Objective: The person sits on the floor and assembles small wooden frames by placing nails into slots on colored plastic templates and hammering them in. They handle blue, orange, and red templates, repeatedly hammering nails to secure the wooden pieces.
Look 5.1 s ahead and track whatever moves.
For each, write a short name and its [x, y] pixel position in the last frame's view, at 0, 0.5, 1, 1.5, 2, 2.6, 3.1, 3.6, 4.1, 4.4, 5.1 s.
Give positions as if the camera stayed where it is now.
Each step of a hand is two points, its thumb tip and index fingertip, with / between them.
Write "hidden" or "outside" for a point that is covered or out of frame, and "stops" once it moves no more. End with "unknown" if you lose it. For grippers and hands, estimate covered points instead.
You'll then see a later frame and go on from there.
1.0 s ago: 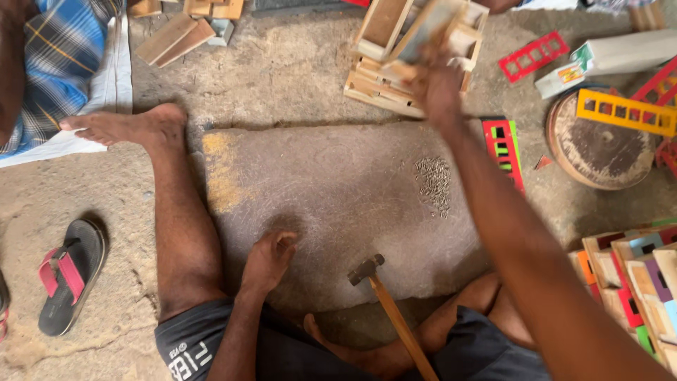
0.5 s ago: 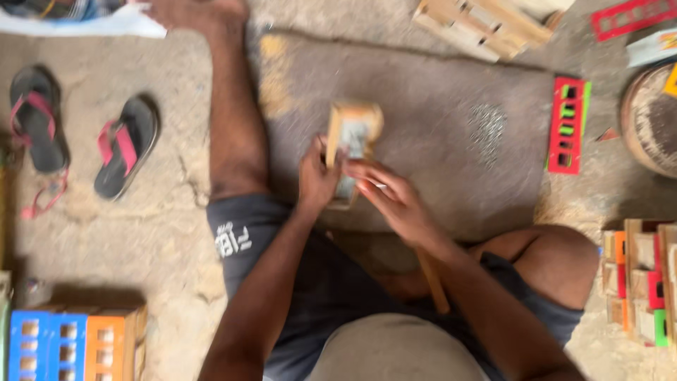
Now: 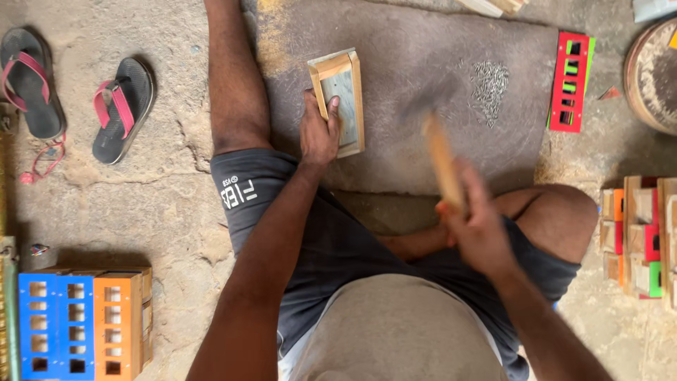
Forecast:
small wooden frame with grey base: [338, 103] [339, 110] [338, 106] [370, 137] [354, 105] [359, 113] [358, 116] [365, 126] [373, 130] stops
wooden-handled hammer: [444, 164] [421, 85] [452, 123] [460, 187] [458, 179] [397, 80] [389, 95] [468, 168] [466, 82] [339, 107] [487, 171]
left hand: [334, 99]/[322, 95] [337, 111]/[320, 101] [337, 105]/[312, 86] [383, 138]/[378, 119] [350, 92]/[338, 76] [353, 106]/[338, 89] [353, 106]/[336, 89] [375, 124]/[367, 97] [403, 151]/[375, 108] [392, 142]/[378, 114] [399, 153]/[373, 110]
right hand: [443, 208]/[463, 170] [431, 145]/[442, 88] [454, 178]/[469, 138] [450, 225]/[467, 199] [446, 229]/[468, 196] [419, 140]/[420, 93] [419, 151]/[421, 109] [453, 206]/[459, 201] [433, 134]/[441, 119] [364, 134]/[372, 131] [475, 186]/[477, 194]

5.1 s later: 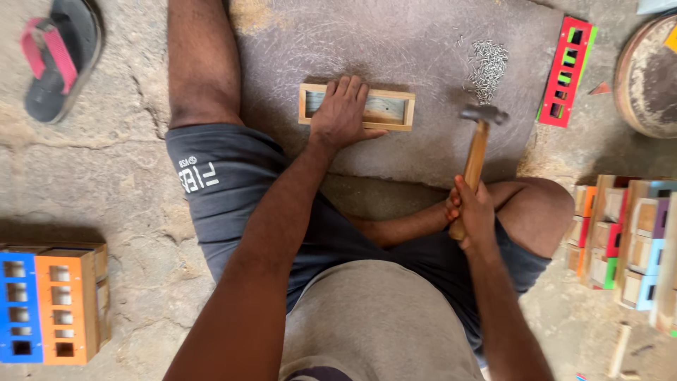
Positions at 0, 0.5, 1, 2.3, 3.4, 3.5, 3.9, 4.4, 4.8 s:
small wooden frame with grey base: [358, 108] [350, 107] [348, 107] [353, 104] [345, 95] [342, 88] [339, 88] hidden hidden
wooden-handled hammer: [475, 164] [446, 170] [417, 203] stops
red plastic window template: [565, 71] [565, 71] [565, 71] [578, 76] [346, 90] [343, 84] [342, 83] [334, 77] [327, 76]
left hand: [385, 133]/[360, 83] [377, 132]/[351, 83] [374, 132]/[353, 80] [375, 126]/[363, 69] [303, 114]/[292, 86] [298, 107]/[288, 80] [297, 110]/[284, 74] [456, 86]/[463, 82] [409, 72]/[415, 59]
right hand: [459, 174]/[459, 182] [422, 181]/[422, 183] [424, 187]/[450, 166] [542, 101]/[575, 103] [392, 119]/[394, 103] [390, 109]/[394, 95] [384, 110]/[389, 99] [378, 100]/[389, 80] [377, 104]/[377, 88]

